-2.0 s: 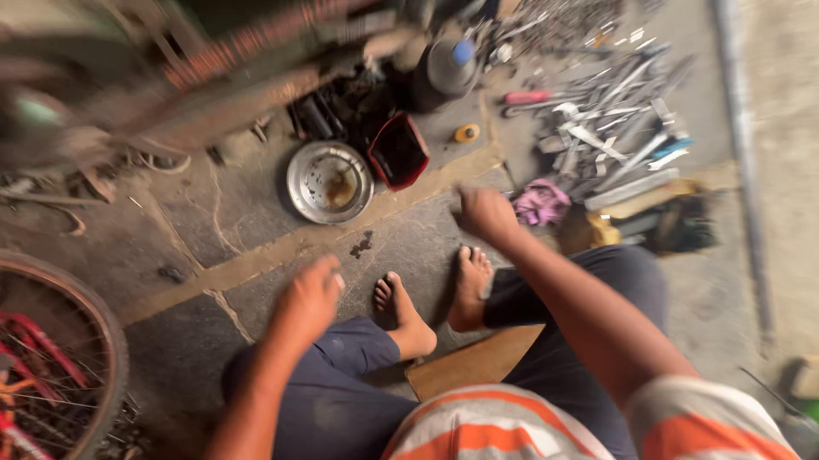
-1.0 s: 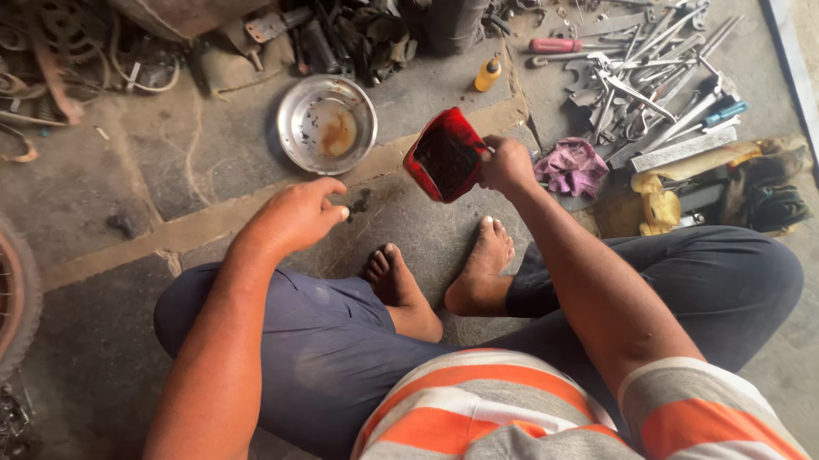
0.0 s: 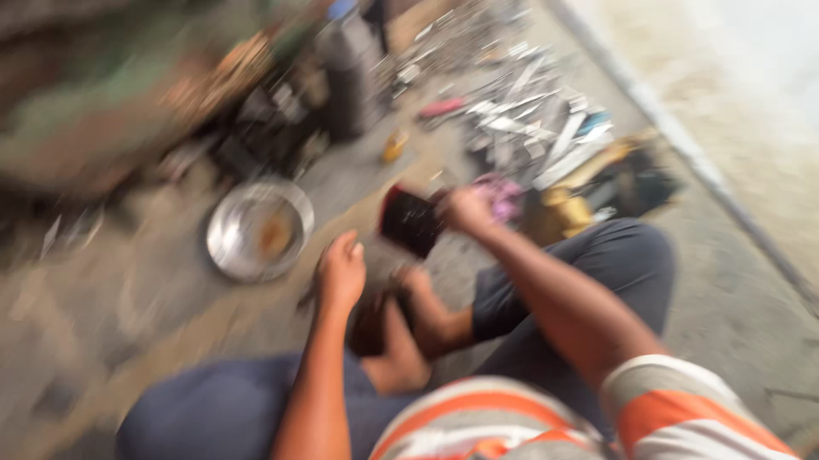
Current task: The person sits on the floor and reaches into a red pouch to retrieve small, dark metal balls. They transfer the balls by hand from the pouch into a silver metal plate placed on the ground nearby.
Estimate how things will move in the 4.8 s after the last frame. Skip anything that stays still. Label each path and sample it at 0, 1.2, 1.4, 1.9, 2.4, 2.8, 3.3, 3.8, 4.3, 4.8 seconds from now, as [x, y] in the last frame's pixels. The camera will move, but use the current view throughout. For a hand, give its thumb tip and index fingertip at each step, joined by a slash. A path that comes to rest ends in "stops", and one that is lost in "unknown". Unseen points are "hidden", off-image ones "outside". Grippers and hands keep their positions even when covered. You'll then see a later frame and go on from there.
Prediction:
red plastic container: [409, 220] [384, 197] [379, 174] [357, 165] [346, 189] [364, 219] [368, 220] [374, 219] stops
left hand: [356, 249]/[349, 235] [339, 227]/[329, 215] [338, 236]/[326, 222] [329, 235]/[321, 225] [331, 233]/[318, 223] [331, 231]/[322, 220] stops
right hand: [439, 211]/[434, 203] [405, 199]/[403, 193] [400, 190]/[400, 179] [398, 165]/[395, 159] [391, 183]/[385, 175] [407, 201]/[402, 196] [413, 203]/[407, 198] [419, 204]/[414, 200] stops

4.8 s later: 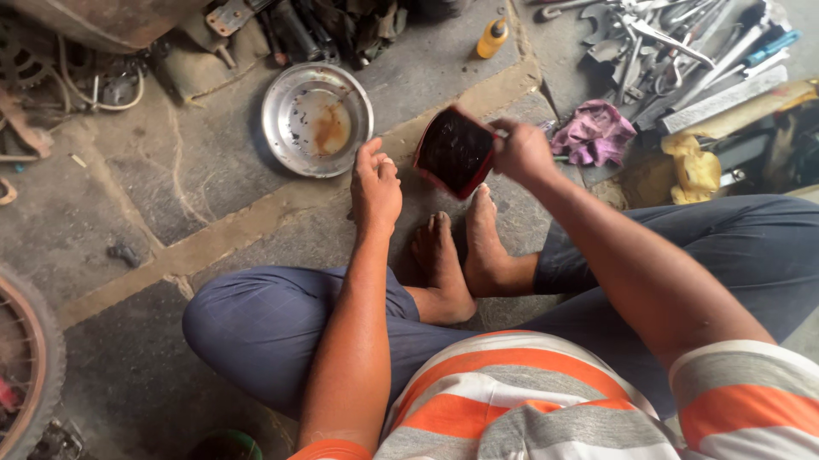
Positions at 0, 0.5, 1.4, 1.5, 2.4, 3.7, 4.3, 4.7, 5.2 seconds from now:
left hand: [387, 158]/[379, 139] [410, 167]/[385, 152] [423, 175]/[405, 148] [424, 175]/[406, 148] [416, 174]/[413, 169] [423, 177]/[414, 166] [426, 180]/[418, 153] [428, 178]/[420, 150] [429, 180]/[423, 149]
right hand: [494, 134]/[486, 126] [492, 134]/[482, 118] [439, 160]/[443, 159] [440, 160]/[443, 157] [466, 144]/[457, 133] [447, 176]/[447, 174] [463, 178]/[463, 173] [452, 178]/[453, 173] [455, 184]/[453, 170]

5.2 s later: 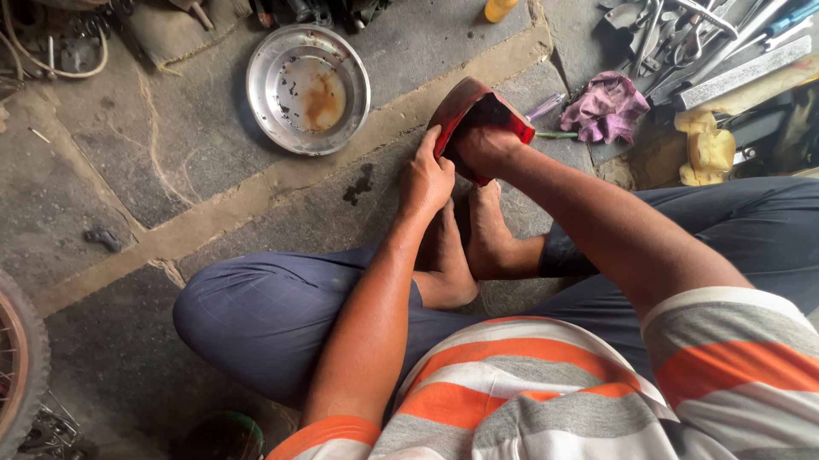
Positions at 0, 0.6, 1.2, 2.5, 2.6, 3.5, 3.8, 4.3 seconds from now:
right hand: [465, 158]/[463, 143] [466, 165]/[466, 157] [475, 171]/[474, 168] [479, 169]/[480, 168] [482, 170]/[481, 168] [488, 172]/[481, 170] [485, 171]/[482, 170] [498, 186]/[483, 175]

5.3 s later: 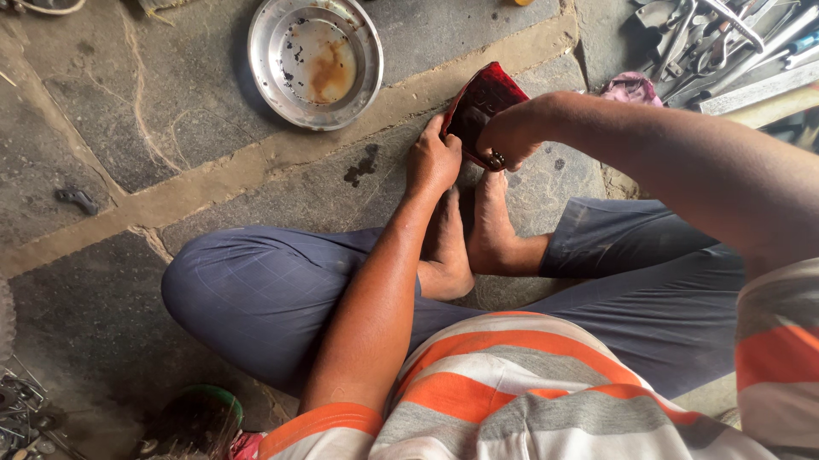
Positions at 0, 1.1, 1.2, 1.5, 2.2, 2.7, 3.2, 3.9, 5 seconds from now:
handful of small metal balls: [495, 158] [497, 154] [497, 152] [493, 124] [497, 107] [499, 107] [497, 104] [500, 115] [498, 103]
left hand: [451, 136]/[446, 114] [449, 134]/[446, 112] [448, 134]/[446, 112] [449, 133]/[447, 115] [443, 116]/[440, 109] [447, 120]/[445, 115] [450, 121]/[449, 118] [451, 121]/[450, 119] [439, 125]/[437, 121]
right hand: [514, 173]/[495, 165] [513, 168]/[496, 165] [511, 166]/[494, 162] [502, 143]/[485, 133] [525, 78]/[496, 84] [516, 86]/[501, 86] [517, 97]/[499, 80] [507, 95]/[497, 83] [540, 47]/[491, 70]

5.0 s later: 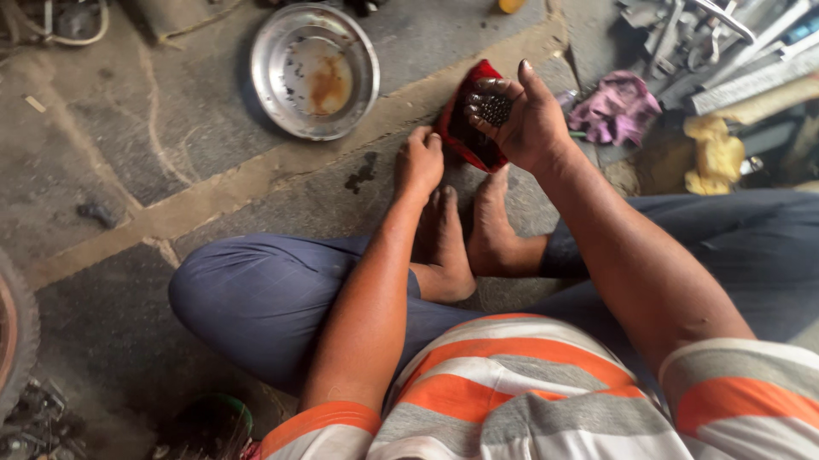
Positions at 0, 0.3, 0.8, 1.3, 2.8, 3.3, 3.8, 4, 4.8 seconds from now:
red plastic container: [473, 118] [478, 106] [470, 103] [466, 131] [489, 110] [492, 110] [490, 107] [491, 109] [483, 108]
handful of small metal balls: [491, 110] [372, 64] [317, 86] [324, 87] stops
left hand: [434, 133]/[433, 130] [424, 145]/[424, 147] [430, 148]/[425, 145] [418, 131]/[418, 130] [451, 139]/[443, 104] [454, 141]/[447, 106] [453, 139]/[445, 104] [453, 139]/[446, 104] [450, 136]/[440, 108]
right hand: [527, 55]/[480, 79] [379, 13]/[359, 41] [318, 36]/[316, 48] [412, 2]/[383, 12] [486, 167]/[475, 150] [472, 156]/[469, 147] [487, 166]/[475, 154] [491, 169]/[482, 160] [486, 166]/[487, 162]

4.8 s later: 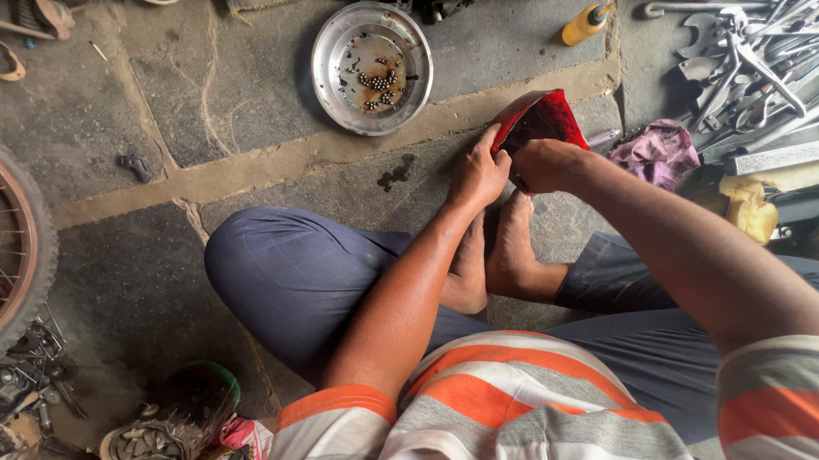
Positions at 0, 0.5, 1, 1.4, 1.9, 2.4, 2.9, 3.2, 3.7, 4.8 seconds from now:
handful of small metal balls: hidden [527, 185] [532, 169] [531, 137] [544, 137] [543, 135] [541, 136] [539, 136] [543, 141] [464, 58]
left hand: [501, 150]/[494, 122] [505, 144]/[493, 125] [503, 141]/[485, 131] [500, 141]/[490, 137] [502, 139]/[491, 136] [503, 139]/[488, 133] [502, 140]/[491, 137] [502, 140]/[493, 138] [502, 139]/[492, 138] [480, 131]/[481, 144]
right hand: [526, 186]/[527, 183] [540, 202]/[526, 189] [534, 193]/[527, 179] [538, 143]/[524, 140] [563, 120]/[547, 118] [554, 130]/[547, 115] [554, 132]/[550, 117] [556, 143]/[543, 117] [564, 122]/[547, 119] [510, 22]/[461, 32]

